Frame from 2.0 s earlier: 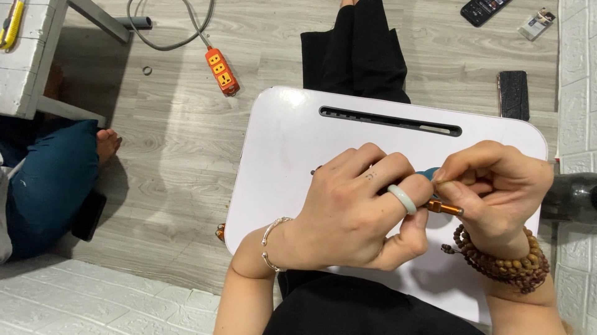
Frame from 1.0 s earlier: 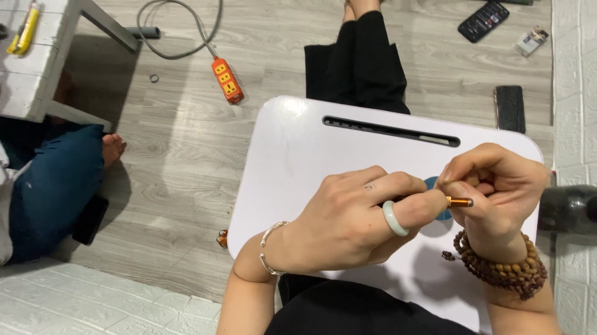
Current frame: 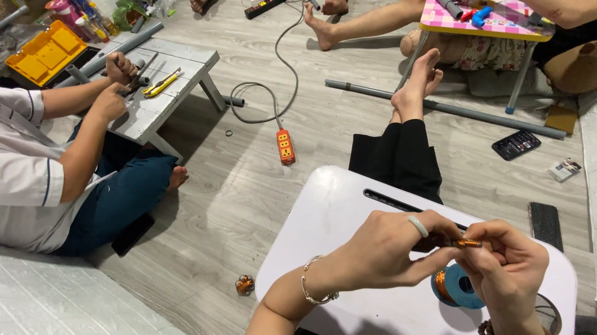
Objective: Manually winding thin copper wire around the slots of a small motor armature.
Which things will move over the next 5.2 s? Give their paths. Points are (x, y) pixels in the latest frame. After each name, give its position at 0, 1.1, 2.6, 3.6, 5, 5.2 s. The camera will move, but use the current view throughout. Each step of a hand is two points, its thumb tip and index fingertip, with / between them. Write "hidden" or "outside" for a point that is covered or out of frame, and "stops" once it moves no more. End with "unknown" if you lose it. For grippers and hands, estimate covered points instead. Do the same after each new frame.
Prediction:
small motor armature with copper windings: (438, 242) (429, 231) (300, 187) (431, 199) (432, 207) (432, 206)
teal spool of copper wire: (457, 286) (457, 286) (494, 253) hidden (513, 235) (513, 235)
left hand: (453, 258)/(454, 236) (442, 234)/(442, 221) (314, 191)/(313, 179) (448, 207)/(461, 186) (434, 210)/(452, 197) (438, 205)/(451, 199)
right hand: (473, 247)/(469, 232) (445, 238)/(441, 219) (491, 248)/(511, 248) (453, 209)/(457, 203) (454, 218)/(460, 217) (454, 225)/(457, 223)

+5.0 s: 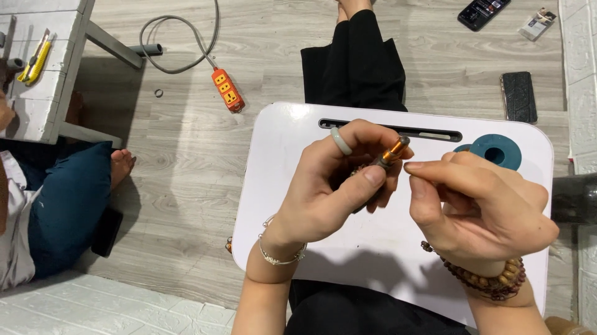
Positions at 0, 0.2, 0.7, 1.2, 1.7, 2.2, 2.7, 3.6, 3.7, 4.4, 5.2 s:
small motor armature with copper windings: (378, 170) (374, 175) (370, 174) (375, 170) (372, 169) (368, 177) (373, 175) (361, 173) (363, 172) (373, 168) (391, 194)
left hand: (382, 174)/(402, 150) (380, 174)/(399, 157) (386, 182)/(397, 162) (399, 178)/(414, 150) (396, 178)/(408, 160) (383, 183)/(393, 193) (385, 185)/(396, 193) (390, 184)/(394, 163) (392, 185)/(395, 160) (393, 178)/(401, 152) (389, 196)/(374, 193)
right hand: (412, 170)/(418, 169) (413, 179)/(415, 179) (410, 188)/(415, 179) (420, 177)/(427, 171) (420, 182)/(427, 174) (413, 192)/(419, 191) (409, 192)/(416, 195) (419, 183)/(422, 171) (423, 182)/(427, 170) (418, 181)/(424, 168) (406, 198)/(406, 185)

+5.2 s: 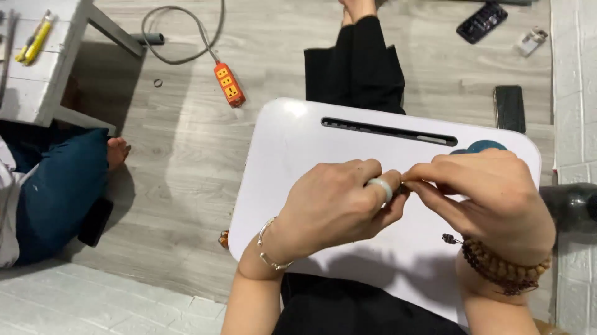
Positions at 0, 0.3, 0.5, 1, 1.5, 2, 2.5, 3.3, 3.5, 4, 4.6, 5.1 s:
small motor armature with copper windings: (399, 189) (397, 197) (398, 196) (399, 208) (398, 210) (400, 181) (393, 176) (400, 180) (396, 180) (403, 182) (399, 186) (410, 189)
left hand: (397, 191)/(383, 188) (398, 195)/(380, 191) (399, 194)/(381, 190) (405, 205)/(389, 197) (398, 215)/(401, 196) (395, 188)/(398, 178) (397, 186)/(397, 173) (403, 188)/(402, 173) (400, 190)/(400, 180) (406, 193)/(407, 180) (403, 192)/(403, 183) (411, 195)/(412, 181)
right hand: (413, 193)/(414, 181) (413, 194)/(408, 182) (417, 195)/(414, 183) (421, 184)/(416, 179) (416, 189)/(411, 180) (422, 166)/(421, 156) (427, 164)/(428, 155) (436, 171)/(436, 160) (435, 169)/(437, 159) (441, 178)/(442, 163) (436, 176)/(433, 165) (442, 177)/(440, 168)

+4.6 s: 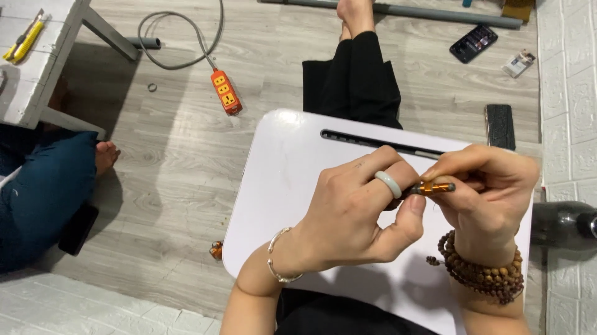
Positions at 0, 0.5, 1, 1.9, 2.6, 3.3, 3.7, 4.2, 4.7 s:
small motor armature with copper windings: (410, 191) (423, 194) (421, 193) (420, 191) (424, 194) (427, 193) (411, 196) (417, 202) (421, 202)
left hand: (414, 197)/(415, 188) (424, 200)/(425, 187) (422, 201)/(422, 186) (422, 200)/(427, 187) (427, 206)/(434, 189) (430, 201)/(438, 190) (427, 203)/(433, 199) (432, 210)/(441, 201) (433, 211)/(442, 200)
right hand: (440, 180)/(438, 169) (447, 182)/(446, 172) (444, 183)/(448, 172) (445, 184)/(445, 174) (452, 187)/(454, 180) (461, 187)/(457, 174) (452, 187)/(457, 175) (460, 195)/(460, 179) (463, 199)/(459, 181)

